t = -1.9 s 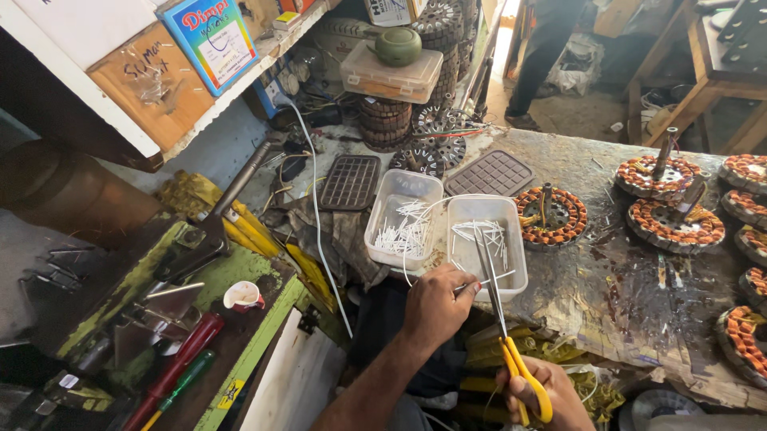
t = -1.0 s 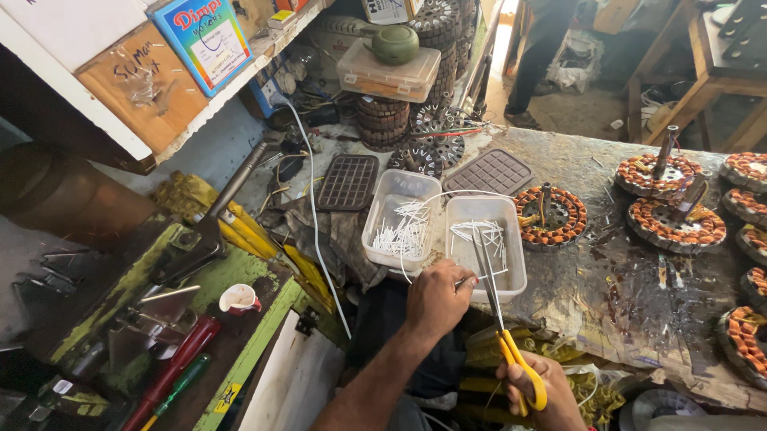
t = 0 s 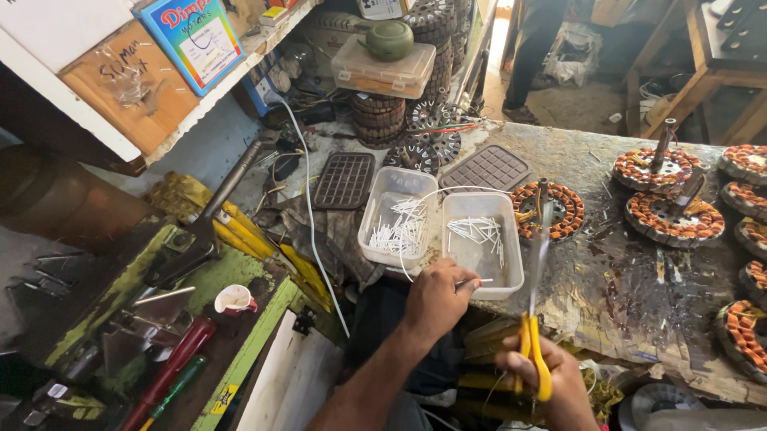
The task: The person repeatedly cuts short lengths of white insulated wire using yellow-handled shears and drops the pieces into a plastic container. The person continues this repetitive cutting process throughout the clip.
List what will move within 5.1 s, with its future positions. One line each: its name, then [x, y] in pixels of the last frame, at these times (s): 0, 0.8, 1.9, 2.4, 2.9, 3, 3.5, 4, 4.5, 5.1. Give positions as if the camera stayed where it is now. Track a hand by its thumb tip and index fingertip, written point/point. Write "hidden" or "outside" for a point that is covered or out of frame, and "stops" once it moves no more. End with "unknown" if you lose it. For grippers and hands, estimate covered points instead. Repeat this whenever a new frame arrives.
yellow-handled shears: [532, 305] [571, 263] [514, 369] [511, 365] [504, 361] [504, 361] [506, 358] stops
long white insulated wire: [400, 251] [422, 254] [421, 255] [423, 259] stops
left hand: [478, 283]/[477, 278] [490, 307]/[491, 295] [486, 289]/[482, 277] [490, 293]/[486, 284] [491, 299]/[489, 291] [491, 298]/[488, 291] [492, 300]/[489, 293] stops
right hand: [516, 354]/[510, 343] [520, 308]/[528, 290] outside/[488, 407] [521, 424]/[501, 396] [507, 419]/[499, 409] [506, 417]/[500, 410] [511, 414]/[501, 406] stops

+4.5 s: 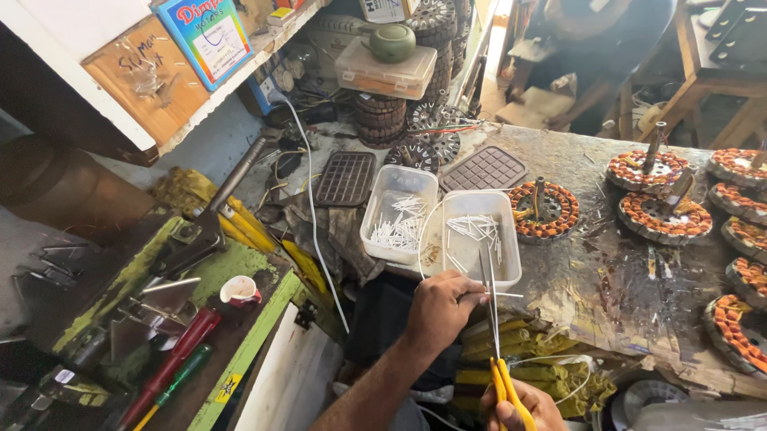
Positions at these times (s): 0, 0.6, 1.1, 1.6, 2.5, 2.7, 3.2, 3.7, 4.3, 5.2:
yellow-handled shears: [496, 347] [501, 347] [501, 348] [501, 355] [505, 361] [507, 360] [503, 353] [511, 352] [516, 348] [505, 347]
right hand: [502, 405]/[489, 402] [507, 404]/[492, 397] [509, 405]/[494, 400] [508, 410]/[492, 406] [509, 418]/[492, 417] [515, 418]/[495, 415] [503, 408]/[490, 408] [512, 403]/[498, 404] [521, 401]/[502, 400] [508, 399]/[491, 399]

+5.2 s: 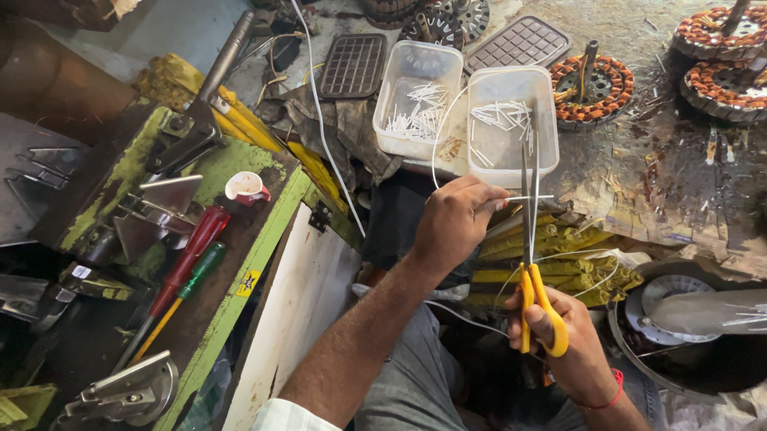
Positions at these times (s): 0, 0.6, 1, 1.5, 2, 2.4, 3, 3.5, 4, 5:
yellow-handled shears: [529, 255] [522, 254] [520, 251] [519, 244] [516, 222] [531, 208] [599, 150] [646, 154] [588, 274] [570, 265]
long white insulated wire: [434, 166] [433, 165] [430, 164] [423, 161] [414, 157] [415, 153] [434, 156] [445, 151] [445, 148] [445, 161]
left hand: [504, 201]/[505, 193] [503, 200]/[507, 191] [502, 198]/[505, 190] [503, 189]/[505, 180] [500, 170]/[503, 163] [496, 163]/[497, 160] [516, 196]/[518, 186] [502, 200]/[502, 195] [507, 193]/[504, 189] [514, 211]/[512, 207]
right hand: [529, 305]/[509, 306] [521, 305]/[506, 305] [519, 300]/[503, 303] [518, 294]/[502, 295] [509, 270]/[503, 273] [522, 252]/[514, 261] [536, 202]/[545, 182] [572, 198]/[588, 181] [596, 339]/[557, 319] [579, 322]/[543, 311]

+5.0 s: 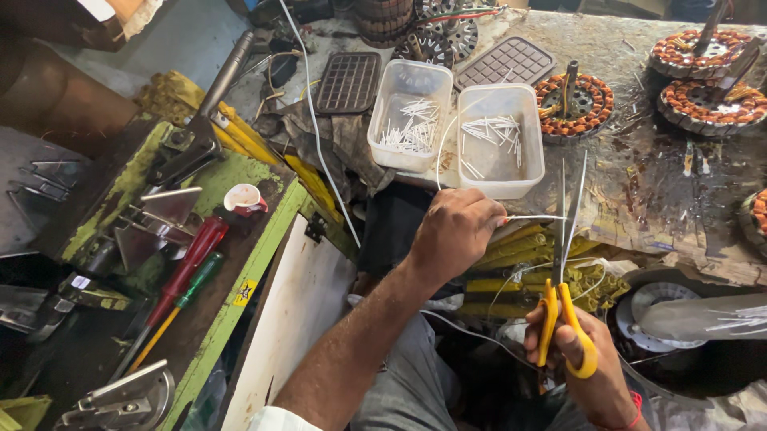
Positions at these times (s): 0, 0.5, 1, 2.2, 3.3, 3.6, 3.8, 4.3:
yellow-handled shears: [558, 273] [557, 271] [551, 271] [538, 270] [528, 254] [529, 250] [530, 244] [514, 208]
long white insulated wire: [437, 174] [437, 174] [436, 174] [436, 176] [429, 174] [431, 170] [431, 167] [421, 154]
left hand: [503, 220]/[501, 217] [503, 223]/[502, 219] [503, 224]/[501, 217] [505, 224]/[503, 218] [493, 212]/[493, 206] [492, 207]/[496, 204] [494, 201]/[494, 199] [482, 170]/[481, 171]
right hand: [567, 328]/[534, 319] [562, 325]/[532, 317] [554, 325]/[528, 316] [540, 326]/[518, 318] [531, 310]/[511, 305] [530, 304]/[514, 303] [530, 297]/[515, 296] [525, 246]/[510, 258]

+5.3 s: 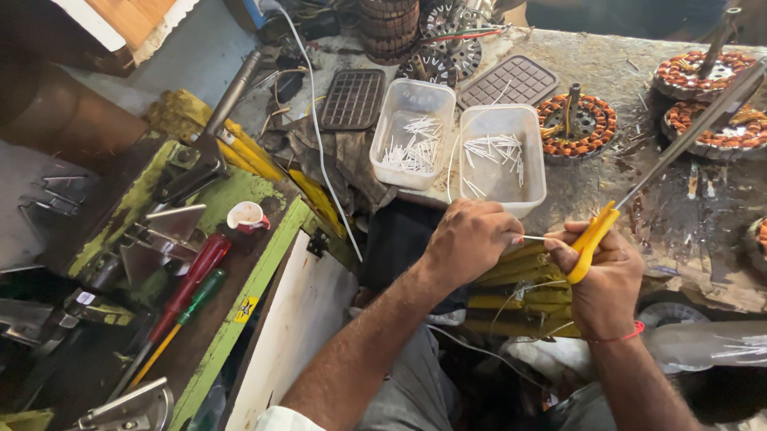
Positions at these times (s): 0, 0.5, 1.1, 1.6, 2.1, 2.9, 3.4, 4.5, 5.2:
yellow-handled shears: [623, 200] [653, 217] [572, 316] [577, 303] [571, 305] [558, 304] [549, 301] [533, 253] [509, 210]
long white insulated wire: [449, 187] [446, 188] [442, 196] [446, 202] [445, 203] [443, 205] [443, 206] [431, 191] [462, 153]
left hand: [520, 238]/[518, 235] [517, 245]/[513, 241] [522, 253]/[516, 247] [525, 258]/[522, 259] [525, 256]/[521, 257] [524, 256]/[520, 259] [525, 257]/[520, 257] [506, 215]/[503, 215] [488, 173]/[484, 176]
right hand: [555, 244]/[569, 228] [581, 255]/[593, 242] [582, 383]/[548, 360] [579, 361]/[551, 348] [572, 361]/[545, 348] [558, 362]/[536, 349] [549, 357]/[530, 345] [537, 304]/[520, 304] [526, 239]/[508, 249]

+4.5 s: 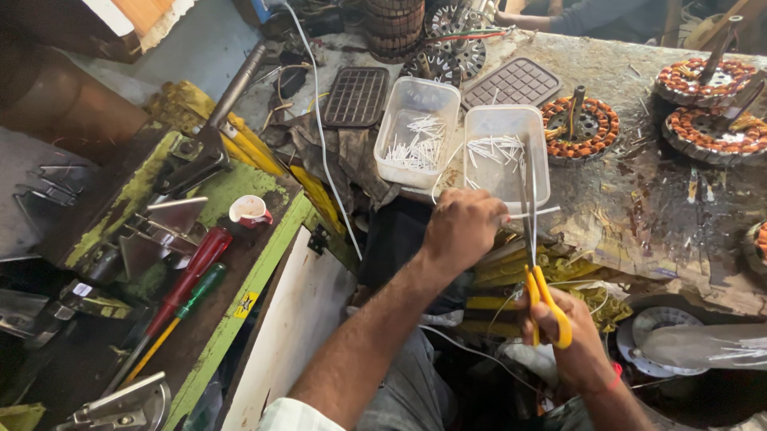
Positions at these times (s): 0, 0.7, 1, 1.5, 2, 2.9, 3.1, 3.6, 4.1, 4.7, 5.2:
yellow-handled shears: [532, 255] [509, 212] [511, 211] [525, 208] [609, 185] [602, 301] [565, 320] [561, 307] [558, 298] [551, 293] [545, 293]
long white insulated wire: [434, 192] [464, 155] [466, 155] [483, 172] [529, 227] [532, 237] stops
left hand: [507, 216]/[504, 216] [489, 175]/[486, 178] [487, 174]/[485, 178] [484, 172]/[481, 174] [525, 225]/[522, 221] [523, 240]/[520, 234] [527, 241]/[524, 236] stops
right hand: [535, 304]/[518, 305] [526, 241]/[506, 250] [538, 239]/[505, 251] [545, 236]/[515, 253] [548, 235]/[558, 217] [613, 356]/[564, 337] [581, 379]/[539, 362] [562, 357]/[537, 351] [557, 343]/[534, 341] [549, 340]/[530, 337] [541, 339]/[523, 337]

